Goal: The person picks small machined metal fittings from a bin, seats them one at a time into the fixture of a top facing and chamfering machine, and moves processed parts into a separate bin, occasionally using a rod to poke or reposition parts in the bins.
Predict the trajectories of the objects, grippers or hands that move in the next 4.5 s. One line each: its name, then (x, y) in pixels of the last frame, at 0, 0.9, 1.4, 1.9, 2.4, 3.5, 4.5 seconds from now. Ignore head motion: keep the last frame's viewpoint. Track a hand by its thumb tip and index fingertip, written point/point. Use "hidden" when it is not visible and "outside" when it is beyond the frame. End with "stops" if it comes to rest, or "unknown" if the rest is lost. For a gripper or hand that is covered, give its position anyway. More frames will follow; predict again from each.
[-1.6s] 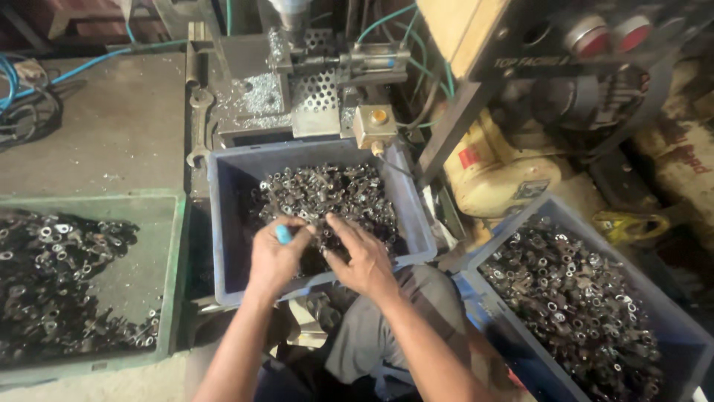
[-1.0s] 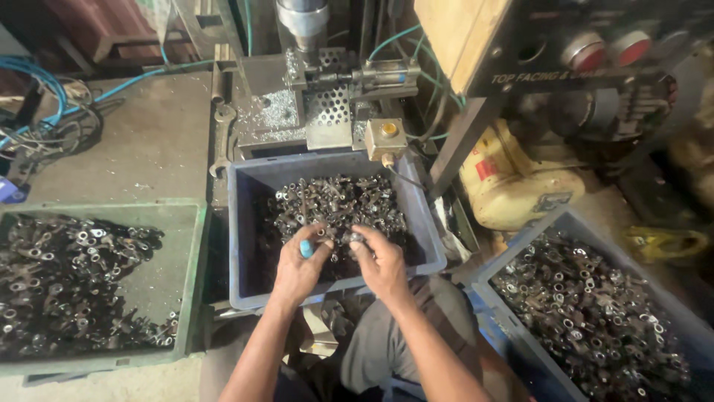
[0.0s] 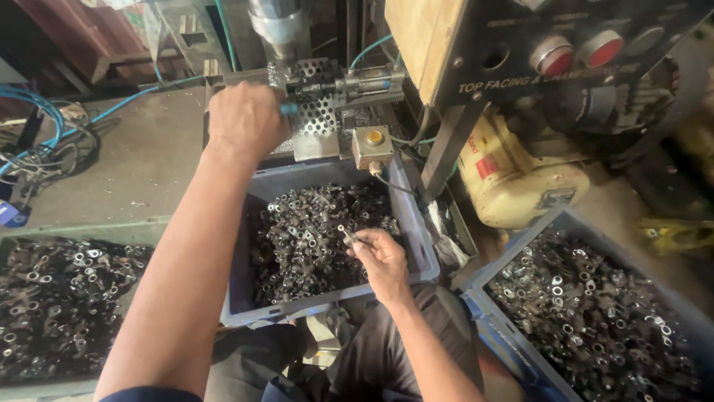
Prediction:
thin metal rod with blue handle: (283, 103) (259, 180) (272, 210) (274, 209) (272, 209) (92, 302) (93, 298)
small metal fitting: (349, 236) (345, 240) (318, 151) (309, 95) (294, 89) stops
left hand: (280, 113)/(276, 109) (258, 191)/(256, 177) (266, 222)/(266, 208) (267, 223)/(267, 207) (266, 223)/(268, 208) (118, 315)/(106, 312) (106, 318)/(103, 325)
right hand: (357, 245)/(355, 236) (355, 248)/(354, 237) (337, 153)/(337, 147) (324, 87)/(326, 86) (348, 135)/(354, 111) (334, 254)/(339, 236) (334, 252)/(338, 237)

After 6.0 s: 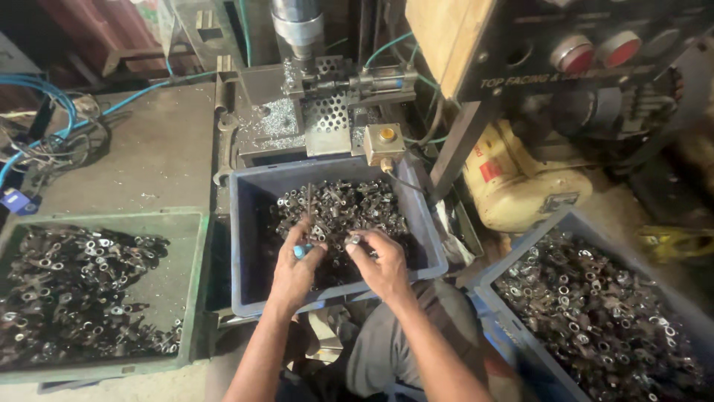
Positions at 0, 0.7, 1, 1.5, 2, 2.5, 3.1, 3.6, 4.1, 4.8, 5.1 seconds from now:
thin metal rod with blue handle: (306, 221) (287, 100) (303, 95) (307, 95) (284, 151) (275, 194) (276, 188) (275, 186) (274, 186) (232, 203) (137, 227)
small metal fitting: (355, 240) (365, 233) (365, 221) (362, 227) (354, 229) (344, 193) (325, 95) (311, 85) stops
left hand: (323, 248)/(312, 223) (268, 109)/(276, 100) (279, 101)/(278, 104) (288, 99)/(280, 103) (277, 168)/(273, 155) (273, 208)/(270, 195) (274, 206)/(269, 192) (274, 205)/(269, 191) (274, 206)/(273, 190) (239, 206)/(235, 196) (147, 252)/(143, 237)
right hand: (350, 245)/(351, 233) (356, 247)/(360, 226) (362, 239)/(362, 218) (359, 241)/(363, 225) (356, 240)/(357, 228) (363, 201)/(359, 192) (339, 86)/(342, 85) (341, 117)/(346, 97) (385, 142)/(400, 132) (351, 248)/(359, 227) (352, 250)/(360, 232)

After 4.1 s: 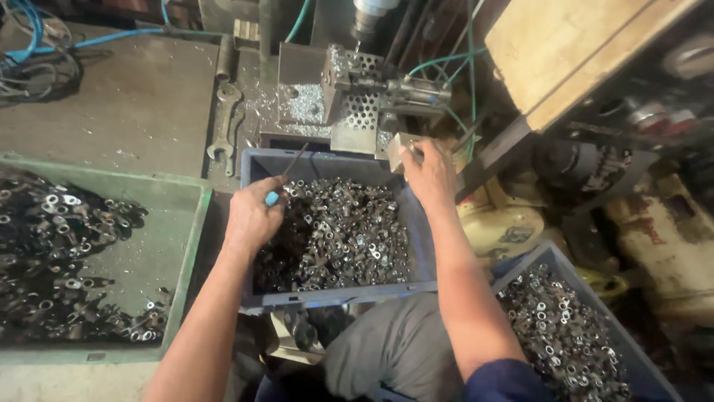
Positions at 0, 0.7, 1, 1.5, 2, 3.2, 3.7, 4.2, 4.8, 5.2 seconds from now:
thin metal rod with blue handle: (287, 173) (239, 182) (112, 188) (101, 192) (195, 220) (332, 254) (326, 214) (322, 225) (342, 88) (300, 121)
small metal fitting: hidden hidden hidden hidden (214, 225) (362, 260) (383, 245) (380, 242) (371, 244) (374, 244)
left hand: (283, 195)/(284, 177) (246, 187)/(243, 176) (118, 219)/(117, 201) (119, 225)/(114, 223) (212, 227)/(196, 207) (344, 256)/(341, 254) (338, 247)/(321, 207) (327, 233)/(322, 221) (325, 92)/(326, 90) (293, 134)/(292, 125)
right hand: (404, 152)/(417, 146) (358, 251)/(370, 232) (357, 253)/(368, 236) (359, 256)/(371, 239) (356, 258)/(369, 238) (353, 273)/(359, 252) (372, 252)/(374, 238) (375, 249)/(371, 236) (370, 253)/(368, 248) (371, 250)/(369, 245)

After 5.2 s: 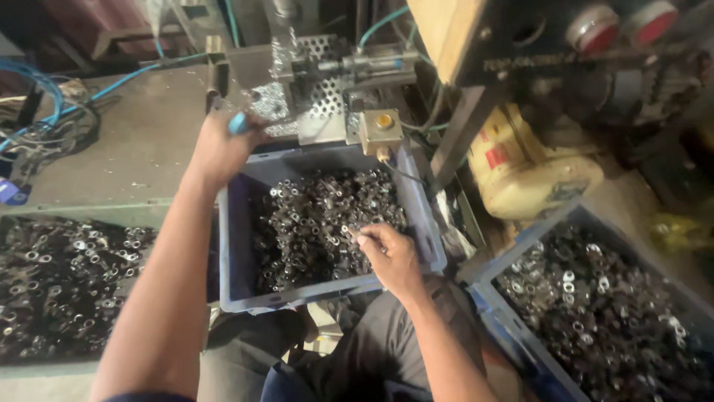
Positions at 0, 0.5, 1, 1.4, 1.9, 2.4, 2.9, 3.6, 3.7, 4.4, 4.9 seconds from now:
thin metal rod with blue handle: (266, 123) (273, 197) (267, 194) (271, 191) (268, 194) (268, 195) (268, 193) (132, 212) (123, 227) (128, 240) (124, 254)
small metal fitting: (353, 233) (359, 227) (314, 87) (315, 73) (302, 69) stops
left hand: (261, 137)/(260, 128) (268, 207)/(268, 192) (265, 203)/(262, 193) (265, 204)/(262, 195) (265, 202)/(262, 194) (265, 203)/(262, 194) (264, 202)/(262, 190) (148, 239)/(142, 223) (145, 257)/(137, 245) (156, 267)/(147, 276) (164, 275)/(145, 279)
right hand: (362, 239)/(361, 233) (372, 219)/(370, 215) (335, 85)/(338, 83) (330, 65)/(331, 66) (324, 98)/(330, 74) (383, 131)/(392, 104) (366, 156)/(397, 115) (339, 247)/(352, 219) (339, 248)/(351, 221) (340, 249)/(350, 225) (335, 249)/(346, 225)

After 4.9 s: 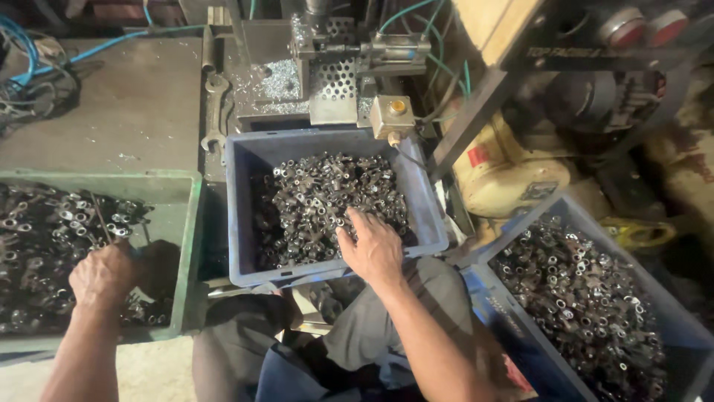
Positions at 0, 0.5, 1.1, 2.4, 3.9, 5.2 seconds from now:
thin metal rod with blue handle: (107, 229) (296, 205) (336, 198) (300, 184) (295, 40) (287, 183)
small metal fitting: hidden (314, 223) (349, 224) (357, 212) (352, 215) (337, 90)
left hand: (151, 253)/(128, 257) (316, 231)/(308, 220) (342, 249)/(343, 217) (306, 190)/(304, 172) (292, 51)/(281, 37) (276, 200)/(281, 181)
right hand: (340, 229)/(351, 207) (345, 229)/(351, 201) (361, 223)/(355, 215) (360, 218)/(361, 210) (351, 216)/(354, 209) (353, 92)/(353, 87)

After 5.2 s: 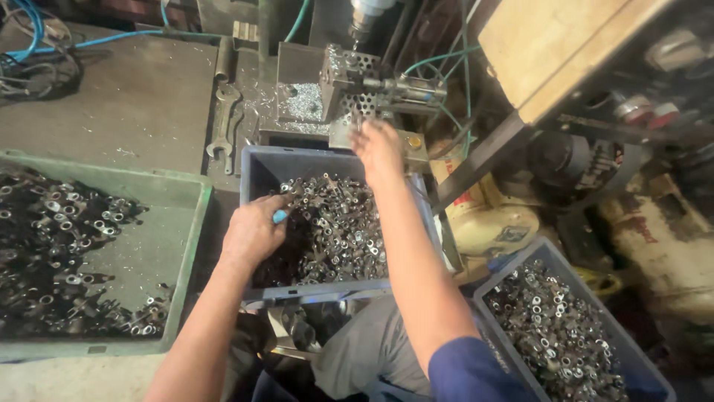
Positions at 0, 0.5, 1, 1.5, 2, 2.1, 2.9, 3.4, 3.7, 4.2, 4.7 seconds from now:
thin metal rod with blue handle: (295, 202) (295, 196) (293, 193) (293, 198) (263, 181) (217, 195) (111, 243) (198, 234) (322, 208) (288, 225) (291, 235)
small metal fitting: (357, 122) (353, 90) (354, 86) (353, 81) stops
small metal fitting: hidden hidden hidden hidden hidden hidden hidden (218, 235) (337, 235) (428, 219) (419, 226)
left hand: (282, 218)/(288, 199) (284, 216)/(293, 198) (285, 215)/(292, 199) (282, 216)/(293, 192) (260, 205)/(264, 182) (220, 217)/(223, 197) (106, 260)/(103, 266) (218, 239)/(204, 232) (336, 240)/(326, 235) (289, 254)/(289, 243) (282, 259)/(282, 229)
right hand: (366, 125)/(366, 120) (364, 81)/(364, 79) (363, 77)/(362, 75) (407, 134)/(414, 120) (403, 167)/(421, 146) (395, 213)/(408, 192) (386, 240)/(396, 226) (350, 245)/(353, 223) (328, 246)/(329, 221) (419, 226)/(428, 213) (413, 233)/(422, 221)

